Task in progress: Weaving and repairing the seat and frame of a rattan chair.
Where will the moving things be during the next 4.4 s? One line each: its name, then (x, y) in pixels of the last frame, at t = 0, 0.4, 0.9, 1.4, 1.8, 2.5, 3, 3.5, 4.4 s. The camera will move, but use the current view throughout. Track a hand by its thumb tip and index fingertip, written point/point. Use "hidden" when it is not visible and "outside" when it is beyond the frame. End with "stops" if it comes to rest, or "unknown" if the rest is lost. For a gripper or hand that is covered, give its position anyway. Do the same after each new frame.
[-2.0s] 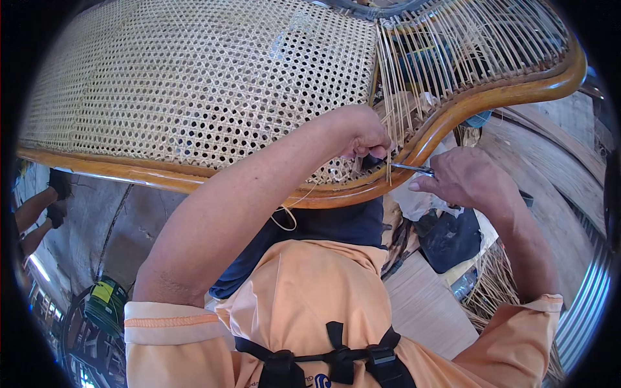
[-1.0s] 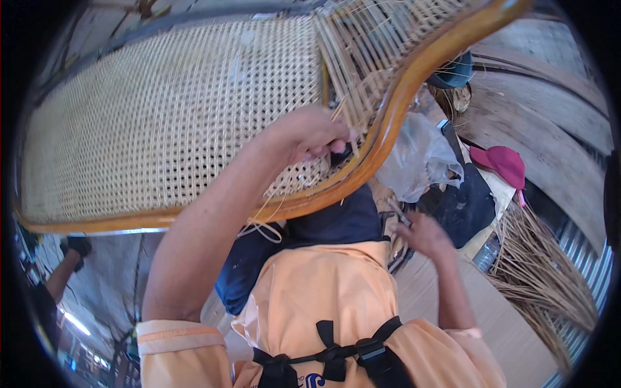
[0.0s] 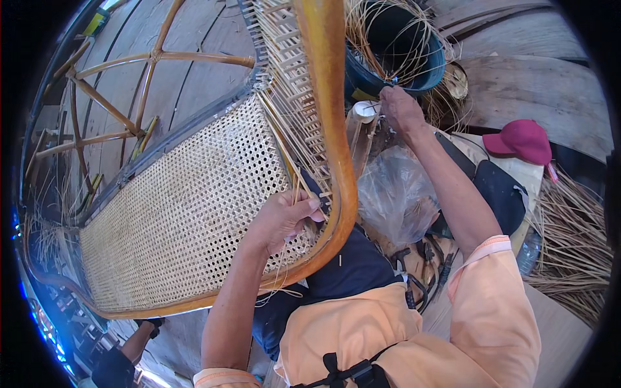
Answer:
thin glue applicator stick: (375, 105) (369, 113) (384, 113) (414, 185) (365, 201) (347, 205) (334, 211) (334, 214) (349, 212)
thin rattan strand: (297, 192) (296, 193) (311, 190) (302, 187) (300, 185) stops
right hand: (384, 99)/(383, 99) (375, 111)/(372, 108) (394, 105)/(392, 101) (434, 176)/(429, 174) (395, 197)/(389, 196) (379, 196)/(377, 205) (365, 201)/(362, 207) (362, 205)/(359, 205) (384, 206)/(379, 205)

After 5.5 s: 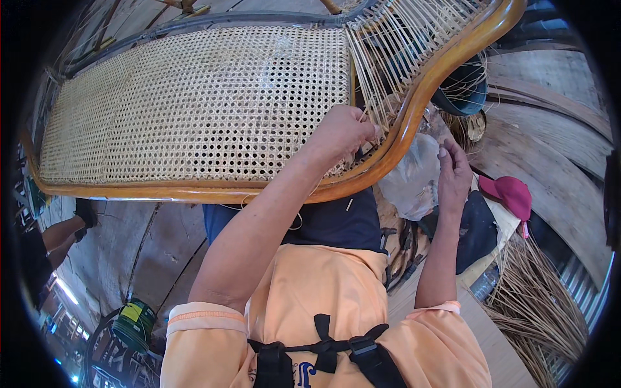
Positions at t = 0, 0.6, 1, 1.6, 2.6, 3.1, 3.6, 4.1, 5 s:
right hand: (444, 150)/(447, 141) (401, 175)/(399, 159) (395, 168)/(389, 150) (399, 168)/(391, 145) (404, 177)/(397, 154) (406, 169)/(395, 149) (410, 167)/(394, 148) (410, 162)/(395, 143) (413, 169)/(395, 146)

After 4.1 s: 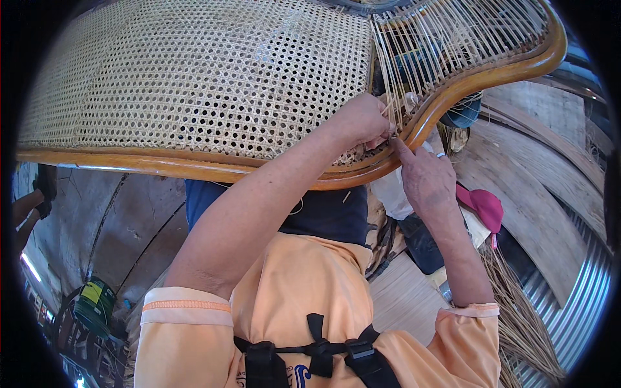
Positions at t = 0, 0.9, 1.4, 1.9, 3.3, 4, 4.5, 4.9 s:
thin rattan strand: (388, 111) (390, 115) (390, 119) (389, 125) (388, 133) stops
left hand: (395, 131)/(388, 133) (397, 131)/(391, 134) (397, 134)/(390, 137) (391, 125)/(382, 129) (388, 124)/(383, 128) (388, 117)/(389, 126) (388, 120)/(385, 125) (383, 123)/(380, 127)
right hand: (413, 164)/(400, 143) (414, 171)/(400, 146) (415, 172)/(400, 144) (413, 177)/(397, 146) (415, 172)/(402, 142) (405, 175)/(394, 138) (405, 170)/(406, 139) (391, 136)/(399, 132)

